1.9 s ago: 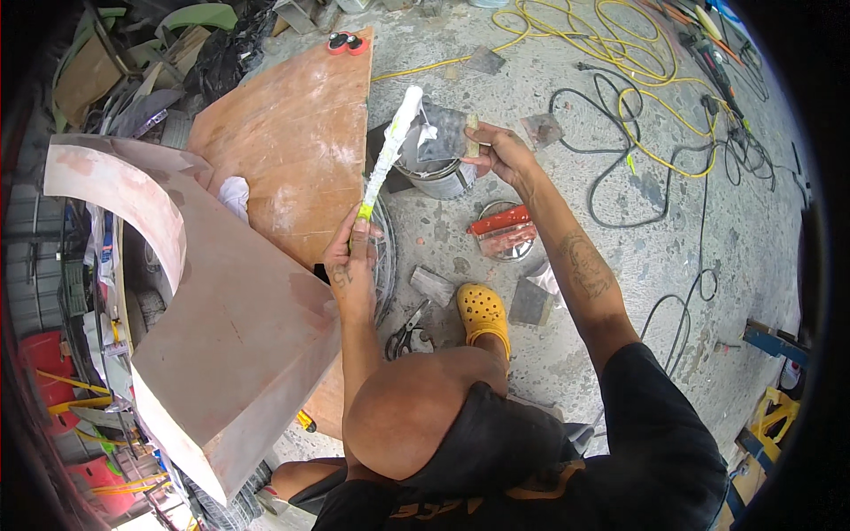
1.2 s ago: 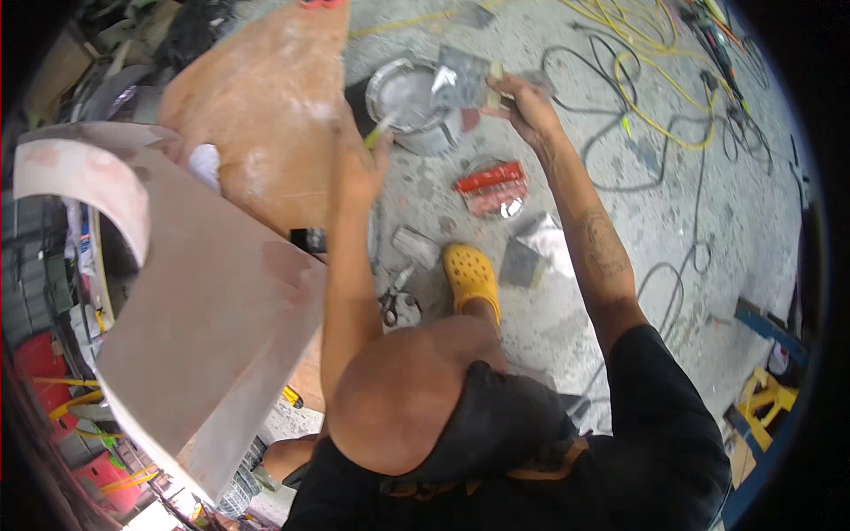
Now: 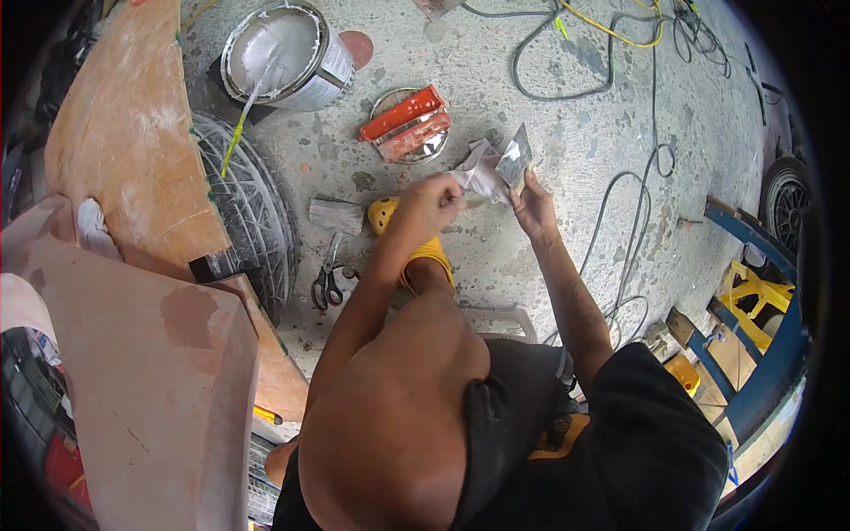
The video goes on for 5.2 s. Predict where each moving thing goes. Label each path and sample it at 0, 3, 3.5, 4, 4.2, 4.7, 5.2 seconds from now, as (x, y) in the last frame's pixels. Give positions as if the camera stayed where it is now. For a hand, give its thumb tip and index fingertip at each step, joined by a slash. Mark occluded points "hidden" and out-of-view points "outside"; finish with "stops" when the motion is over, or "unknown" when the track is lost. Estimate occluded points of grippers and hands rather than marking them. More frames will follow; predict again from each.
metal scraper with filler on its blade: (515, 161) hidden hidden (502, 119) (493, 123) (481, 99) (479, 109)
dark metal scraper: hidden outside outside (345, 365) (357, 195) (396, 111) (399, 105)
left hand: (459, 206)/(455, 195) (345, 512)/(344, 512) (308, 524)/(309, 527) (335, 306)/(322, 284) (345, 179)/(336, 156) (393, 118)/(397, 98) (402, 110)/(408, 98)

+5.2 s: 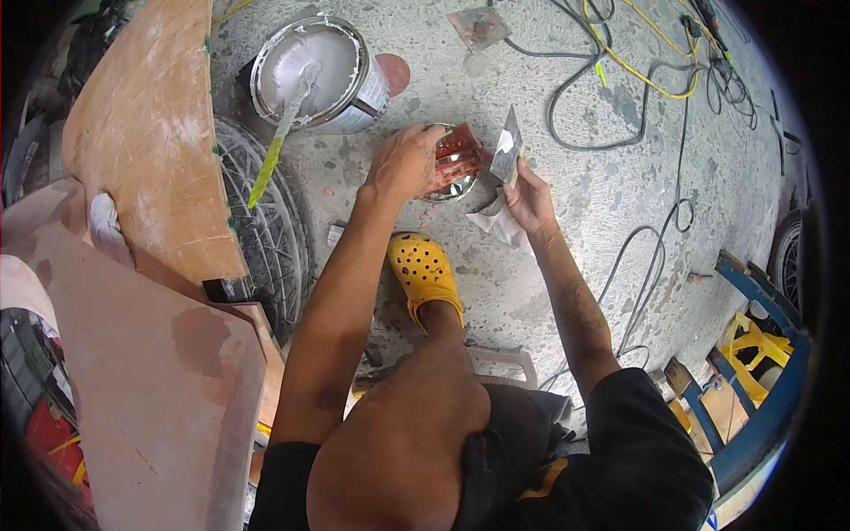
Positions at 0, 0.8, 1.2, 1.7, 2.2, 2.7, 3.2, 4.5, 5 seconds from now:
metal scraper with filler on its blade: (507, 150) (507, 153) (509, 149) (489, 141) (486, 151) (488, 154) (520, 152) outside outside
dark metal scraper: (430, 148) (434, 139) (408, 153) (417, 153) (423, 153) (431, 153) (411, 157) outside (290, 523)
left hand: (430, 146)/(437, 134) (420, 139)/(426, 124) (401, 154)/(398, 140) (392, 160)/(394, 147) (412, 158)/(415, 147) (428, 148)/(429, 134) (406, 163)/(392, 147) (350, 529)/outside (294, 512)/(268, 527)
right hand: (523, 163)/(511, 148) (522, 165)/(511, 151) (528, 166)/(518, 150) (511, 155)/(498, 141) (505, 162)/(491, 149) (506, 164)/(490, 150) (541, 162)/(523, 145) outside outside/(283, 530)

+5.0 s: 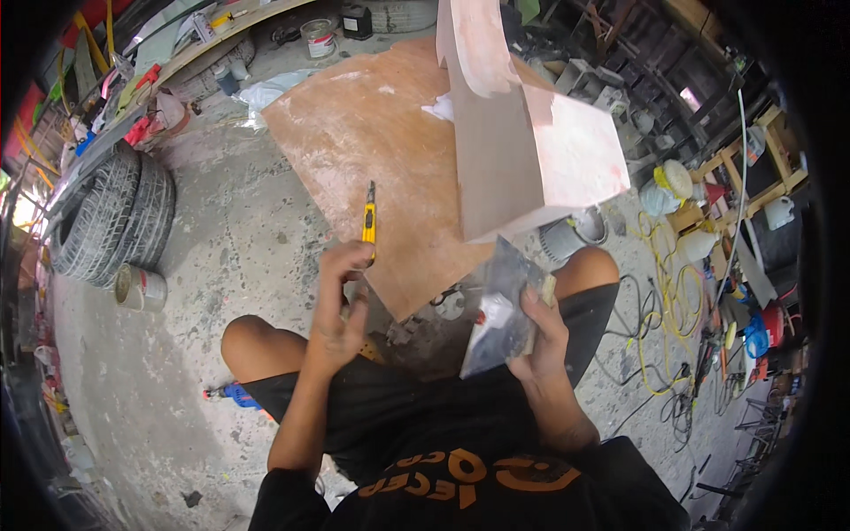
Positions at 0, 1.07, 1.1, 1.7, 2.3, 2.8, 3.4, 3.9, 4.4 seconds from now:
metal scraper with filler on its blade: (505, 308) (654, 170) (652, 168) (664, 163) (666, 159) (678, 153) (675, 192) (596, 299) (526, 301)
dark metal scraper: (353, 292) (376, 222) (376, 222) (441, 146) (460, 155) (435, 137) (381, 148) (360, 151) (397, 236)
left hand: (366, 295)/(369, 256) (379, 247)/(375, 201) (379, 247)/(375, 201) (467, 173)/(505, 110) (491, 176)/(510, 117) (434, 162)/(423, 114) (369, 150)/(375, 133) (348, 153)/(352, 132) (398, 252)/(411, 212)
right hand: (524, 291)/(498, 267) (675, 152)/(664, 129) (675, 151)/(663, 128) (679, 151)/(671, 128) (682, 149)/(672, 128) (689, 150)/(679, 130) (703, 181)/(695, 152) (616, 291)/(603, 275) (543, 291)/(530, 282)

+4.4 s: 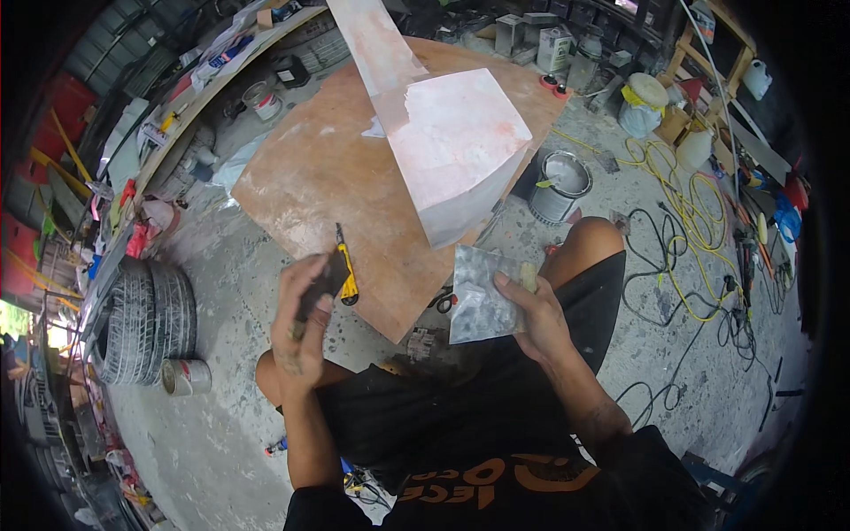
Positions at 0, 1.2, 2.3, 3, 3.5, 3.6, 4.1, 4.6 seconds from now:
metal scraper with filler on its blade: (489, 295) (471, 309) (486, 314) (515, 315) (521, 300) (514, 302) (508, 314) (509, 306)
dark metal scraper: (323, 287) (413, 332) (441, 354) (438, 348) (415, 340) (452, 345) (414, 336) (442, 336)
left hand: (330, 299)/(325, 263) (394, 346)/(434, 302) (446, 364)/(459, 353) (445, 373)/(472, 348) (426, 369)/(448, 339) (455, 369)/(469, 341) (427, 355)/(444, 333) (448, 359)/(461, 341)
right hand: (501, 279)/(490, 273) (477, 286)/(481, 305) (494, 302)/(486, 289) (522, 295)/(514, 291) (526, 281)/(516, 283) (521, 286)/(512, 285) (517, 296)/(508, 297) (520, 284)/(510, 296)

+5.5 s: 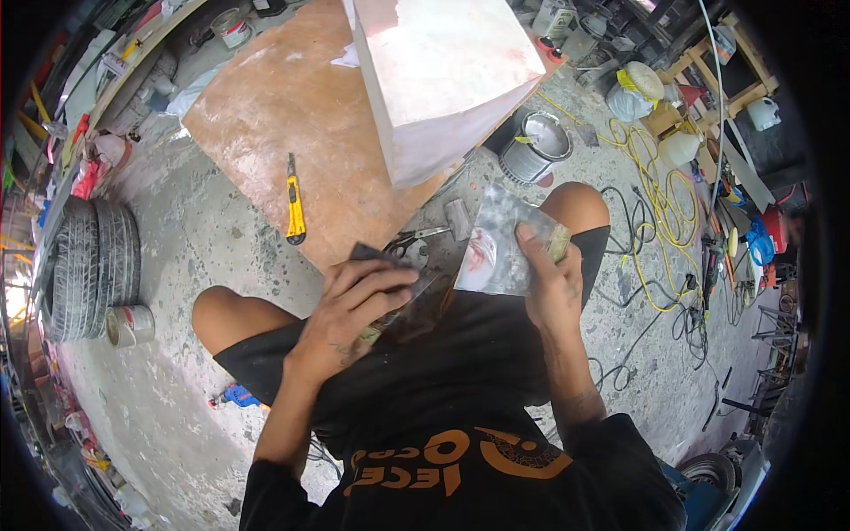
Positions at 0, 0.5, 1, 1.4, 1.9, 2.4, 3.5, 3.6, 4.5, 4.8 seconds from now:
metal scraper with filler on its blade: (509, 244) (479, 248) (477, 257) (472, 262) (481, 257) (476, 251) (461, 243) (441, 256) (426, 285) (435, 264)
dark metal scraper: (385, 288) (404, 288) (410, 292) (397, 270) (413, 277) (373, 293) (375, 301) (389, 307) (346, 291) (392, 297)
left hand: (384, 320)/(412, 303) (413, 328)/(439, 291) (412, 326)/(437, 298) (412, 300)/(424, 277) (422, 310)/(431, 281) (376, 309)/(396, 286) (379, 322)/(396, 301) (396, 328)/(404, 311) (345, 311)/(364, 285) (389, 330)/(416, 302)
right hand: (524, 227)/(510, 237) (485, 234)/(492, 262) (480, 246)/(477, 244) (484, 242)/(479, 237) (501, 239)/(495, 231) (496, 229)/(486, 217) (475, 219)/(462, 224) (457, 233)/(443, 236) (449, 258)/(429, 257) (448, 239)/(439, 240)

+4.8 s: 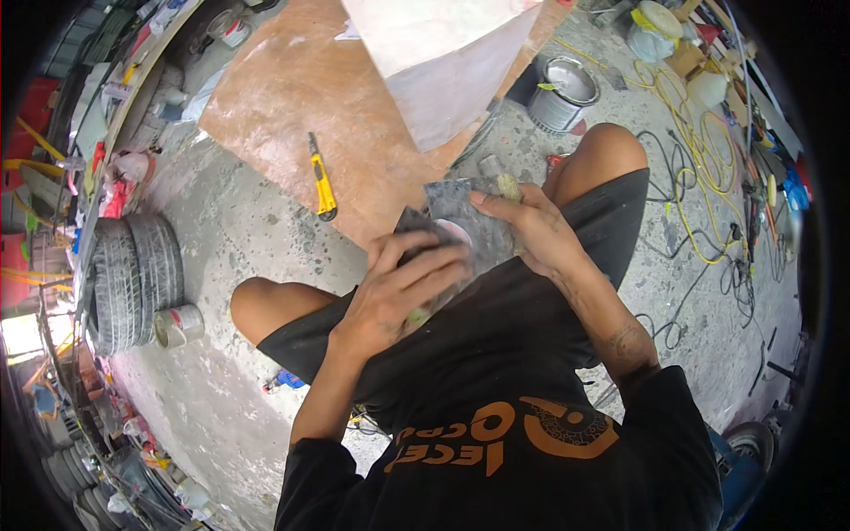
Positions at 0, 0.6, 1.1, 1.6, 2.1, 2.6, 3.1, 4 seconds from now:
metal scraper with filler on its blade: (470, 222) (515, 208) (506, 207) (519, 203) (512, 193) (469, 230) (470, 235) (482, 233)
dark metal scraper: (428, 262) (409, 247) (454, 245) (431, 269) (437, 260) (417, 275) (416, 244) (388, 244)
left hand: (429, 296)/(453, 263) (413, 261)/(421, 229) (466, 296)/(482, 251) (446, 318)/(465, 276) (441, 302)/(452, 276) (424, 286)/(416, 286) (414, 276)/(442, 237) (399, 267)/(402, 225)
right hand: (480, 194)/(471, 197) (522, 175)/(504, 162) (512, 189)/(499, 179) (523, 182)/(515, 172) (527, 169)/(518, 159) (482, 213)/(472, 209) (473, 211)/(480, 227) (493, 196)/(484, 207)

